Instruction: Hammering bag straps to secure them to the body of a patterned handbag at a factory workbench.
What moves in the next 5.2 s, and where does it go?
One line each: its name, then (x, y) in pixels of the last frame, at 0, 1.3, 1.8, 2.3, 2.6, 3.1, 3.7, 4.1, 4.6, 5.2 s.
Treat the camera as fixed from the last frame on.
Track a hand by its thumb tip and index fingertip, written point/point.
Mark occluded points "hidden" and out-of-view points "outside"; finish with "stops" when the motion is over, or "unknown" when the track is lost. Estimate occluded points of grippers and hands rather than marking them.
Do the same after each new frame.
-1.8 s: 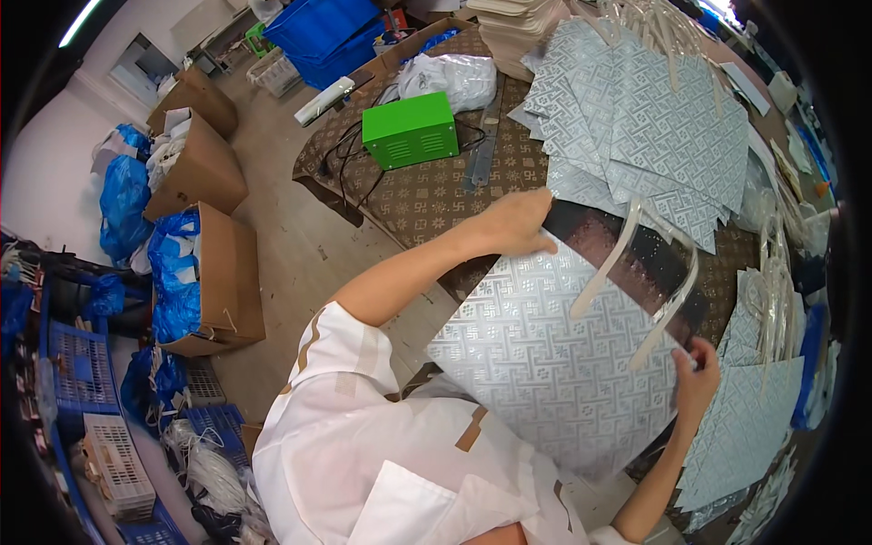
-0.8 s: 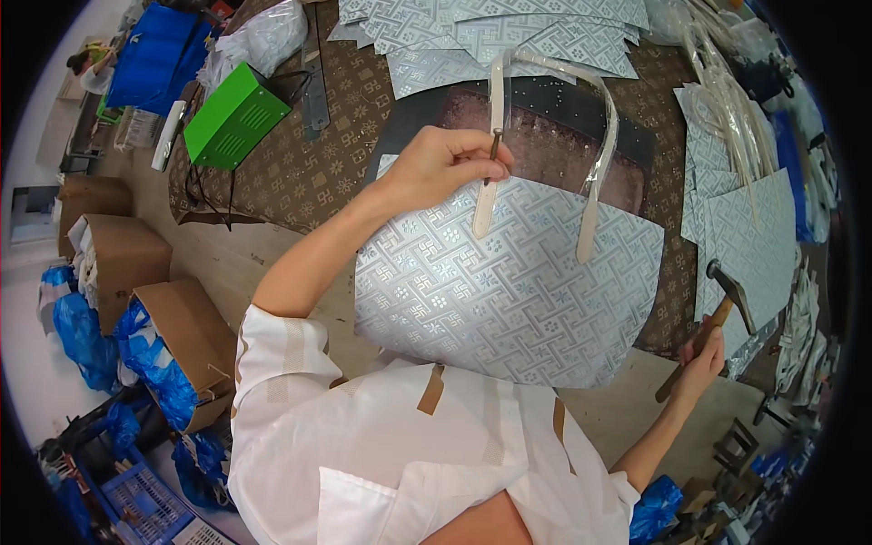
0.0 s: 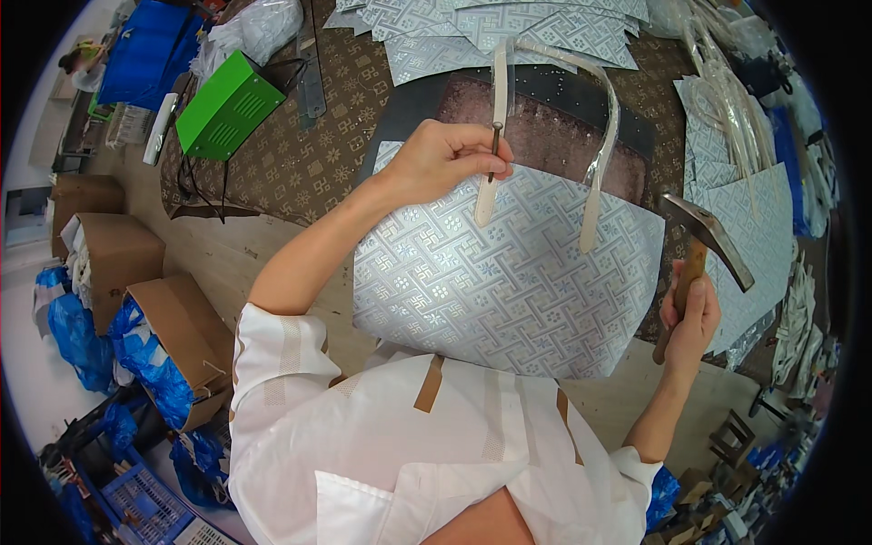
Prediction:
wooden-handled hammer: (692, 268) (608, 233) (606, 232) (608, 233) (801, 248) (702, 255) (697, 277) (771, 256) (726, 279) (701, 285)
thin metal punch: (493, 151) (510, 112) (515, 132) (516, 134) (518, 141) (537, 124) (616, 171) (611, 169) (617, 173) (614, 188)
silver patterned bag panel with strap: (510, 270) (514, 244) (514, 234) (513, 237) (513, 237) (529, 243) (538, 246) (532, 243) stops
left hand: (497, 164)/(504, 162) (521, 117)/(524, 115) (519, 142)/(525, 139) (520, 145)/(527, 142) (519, 155)/(524, 152) (543, 136)/(542, 137) (620, 179)/(622, 177) (617, 184)/(617, 183) (620, 186)/(623, 184) unknown
right hand: (701, 276)/(676, 264) (607, 255)/(618, 264) (604, 256)/(617, 263) (606, 256)/(617, 262) (765, 199)/(755, 205) (687, 267)/(680, 278) (685, 291)/(677, 295) (763, 286)/(752, 282) (704, 292)/(701, 297) (686, 306)/(683, 311)

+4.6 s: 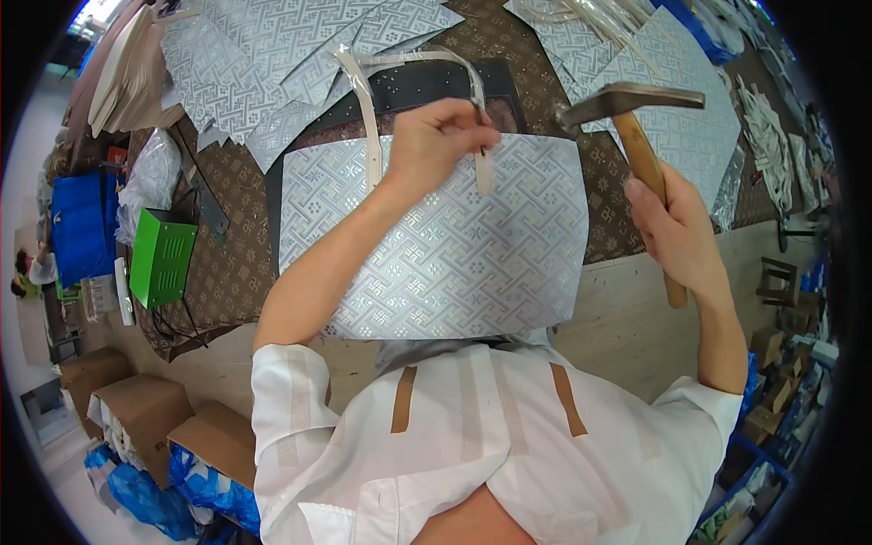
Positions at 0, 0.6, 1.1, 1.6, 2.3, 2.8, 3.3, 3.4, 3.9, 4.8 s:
wooden-handled hammer: (643, 157) (622, 179) (688, 114) (639, 195) (642, 216) (642, 216) (642, 216) (642, 216) (642, 216) (655, 172)
thin metal punch: (480, 129) (485, 144) (489, 156) (480, 151) hidden hidden hidden hidden (307, 125) (341, 143)
silver patterned bag panel with strap: (436, 238) (436, 238) (436, 238) (433, 238) (440, 235) outside (246, 93) stops
silver patterned bag panel with strap: (668, 116) (668, 116) (668, 116) (668, 116) (668, 116) (707, 100) (423, 175) (402, 220) (429, 232) (429, 232)
right hand: (625, 185)/(627, 191) (616, 209)/(617, 216) (689, 169)/(680, 176) (632, 221)/(639, 214) (650, 154)/(670, 126) (693, 155)/(689, 134) (455, 299)/(428, 270) (472, 267)/(450, 230) (550, 205)/(540, 173) (651, 194)/(642, 179)

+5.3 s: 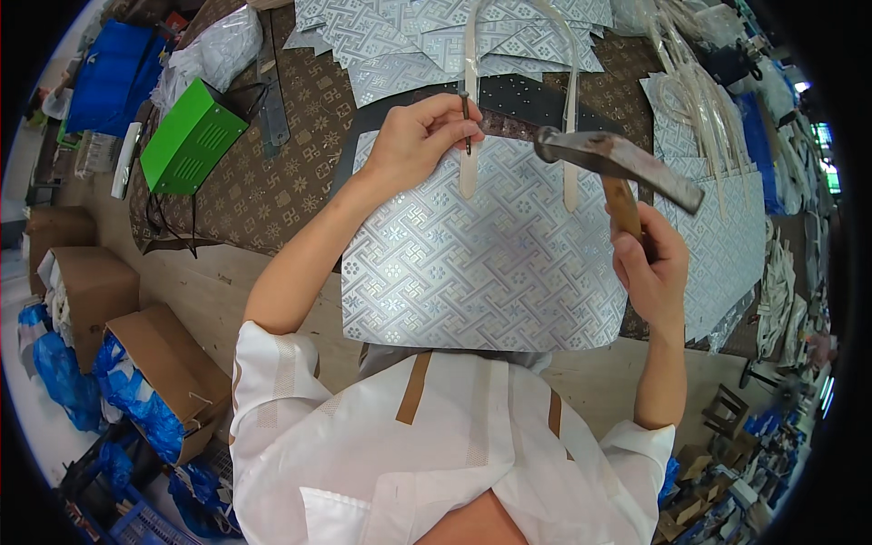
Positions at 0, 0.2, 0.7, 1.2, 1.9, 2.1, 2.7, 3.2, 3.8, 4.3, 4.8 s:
wooden-handled hammer: (621, 204) (691, 107) (616, 177) (622, 215) (613, 198) (664, 144) (675, 228) (687, 252) (703, 226) (696, 224) (692, 258)
thin metal punch: (466, 123) (463, 131) (473, 135) (469, 154) (469, 154) (469, 157) (478, 133) (567, 138) (574, 144) (580, 153) (575, 171)
silver patterned bag panel with strap: (488, 245) (488, 245) (488, 245) (488, 245) (488, 245) (488, 245) (488, 245) (502, 244) (513, 246) stops
left hand: (471, 126)/(476, 119) (473, 137)/(476, 130) (471, 148)/(477, 139) (473, 162)/(478, 156) (474, 161)/(479, 157) (477, 169)/(482, 164) (492, 138)/(492, 136) (573, 142)/(576, 139) (575, 152)/(578, 148) (576, 165)/(577, 159) (580, 178)/(581, 174)
right hand: (623, 233)/(614, 206) (716, 178)/(691, 158) (613, 216)/(611, 224) (622, 251)/(616, 259) (614, 239)/(609, 243) (683, 215)/(669, 228) (661, 259)/(653, 267) (673, 280)/(665, 286) (698, 260)/(687, 263) (680, 250)/(672, 273) (681, 283)/(668, 304)

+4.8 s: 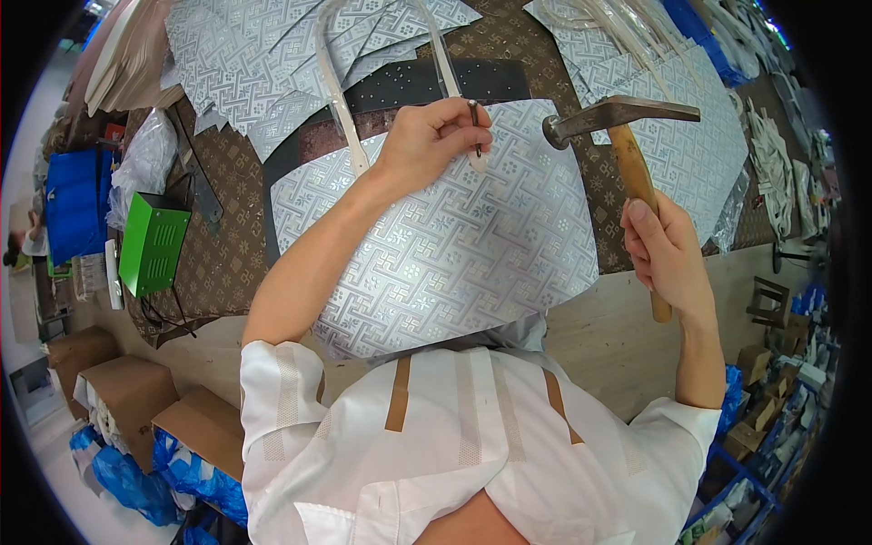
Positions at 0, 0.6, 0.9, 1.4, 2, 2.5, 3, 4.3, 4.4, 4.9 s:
wooden-handled hammer: (632, 166) (718, 101) (564, 145) (636, 230) (648, 242) (648, 242) (648, 242) (666, 209) (660, 197) (507, 134)
thin metal punch: (476, 129) (482, 135) (484, 146) hidden hidden hidden hidden (350, 132) (350, 132) (361, 135)
silver patterned bag panel with strap: (439, 229) (439, 229) (439, 229) (455, 227) (415, 69) (252, 65) stops
silver patterned bag panel with strap: (681, 143) (681, 143) (681, 143) (681, 143) (681, 143) (698, 86) (434, 138) (428, 245) stops
left hand: (483, 134)/(484, 130) (485, 144)/(490, 139) (483, 155)/(488, 148) (377, 141)/(361, 133) outside (455, 65)/(428, 49) (263, 132)/(249, 126) (354, 125)/(362, 118) (354, 126)/(362, 119) (367, 136)/(371, 132)
right hand: (632, 198)/(630, 226) (688, 162)/(673, 190) (634, 185)/(632, 206) (655, 232)/(667, 211) (642, 188)/(669, 160) (692, 142)/(699, 132) (472, 211)/(480, 166) (669, 216)/(656, 210) (662, 206)/(648, 198) (523, 156)/(512, 139)

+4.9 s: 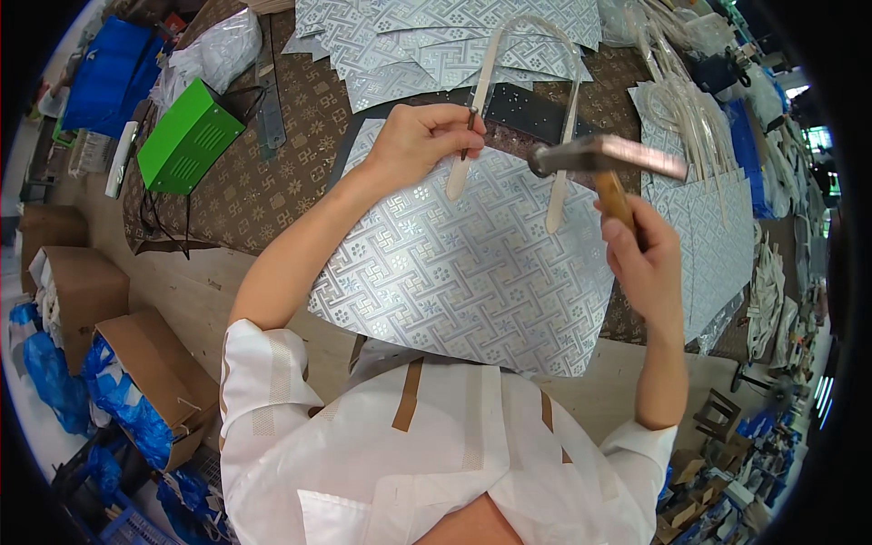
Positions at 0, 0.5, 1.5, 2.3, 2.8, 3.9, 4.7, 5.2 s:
wooden-handled hammer: (613, 198) (572, 142) (604, 200) (586, 193) (574, 188) (683, 257) (676, 239) (699, 236)
thin metal punch: (469, 134) (475, 137) (459, 158) (460, 162) (472, 173) (560, 168) (555, 160) (554, 191)
silver patterned bag panel with strap: (467, 259) (467, 259) (467, 259) (467, 259) (467, 259) (485, 260) (493, 260) (493, 260)
left hand: (475, 137)/(478, 136) (473, 152)/(476, 147) (465, 165)/(469, 159) (466, 168)/(470, 162) (468, 183)/(470, 175) (566, 176)/(570, 172) (564, 176)/(563, 172) (560, 202)/(561, 195)
right hand: (612, 219)/(604, 201) (579, 173)/(581, 179) (597, 229)/(593, 234) (584, 227)/(583, 232) (572, 228)/(576, 229) (673, 291)/(693, 245) (665, 280)/(654, 275) unknown

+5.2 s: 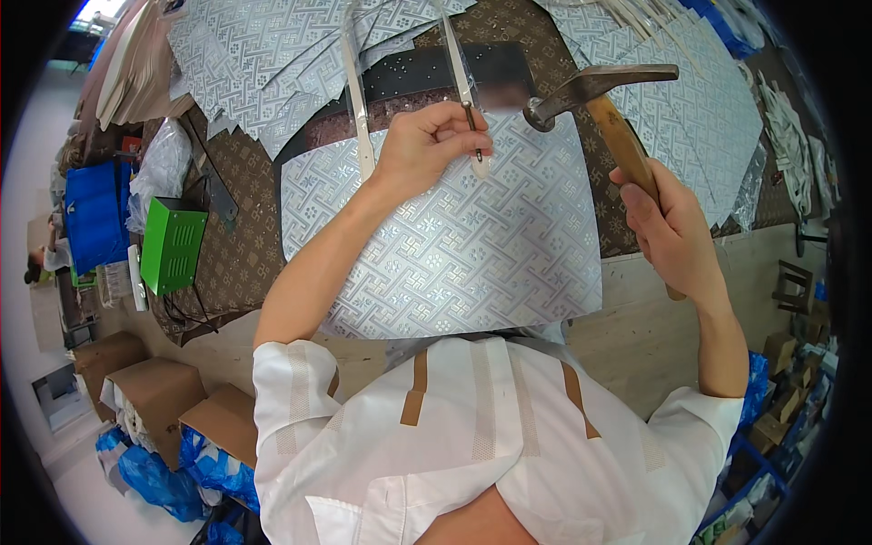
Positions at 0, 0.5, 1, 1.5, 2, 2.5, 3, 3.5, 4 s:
wooden-handled hammer: (642, 95) (665, 74) (661, 180) (652, 198) (652, 198) (652, 198) (652, 198) (652, 198) (643, 192)
thin metal punch: (473, 132) (474, 140) (464, 136) hidden hidden hidden hidden hidden (333, 103)
silver patterned bag panel with strap: (444, 229) (444, 229) (429, 233) (433, 238) outside outside stops
silver patterned bag panel with strap: (698, 116) (698, 116) (698, 116) (698, 116) (698, 116) (716, 96) (725, 78) (439, 224) (433, 219)
left hand: (484, 139)/(484, 132) (486, 154)/(488, 147) (469, 123)/(467, 122) (391, 156)/(349, 142) outside (271, 166)/(259, 171) (326, 149)/(301, 163) (297, 179)/(273, 182) (335, 106)/(343, 99)

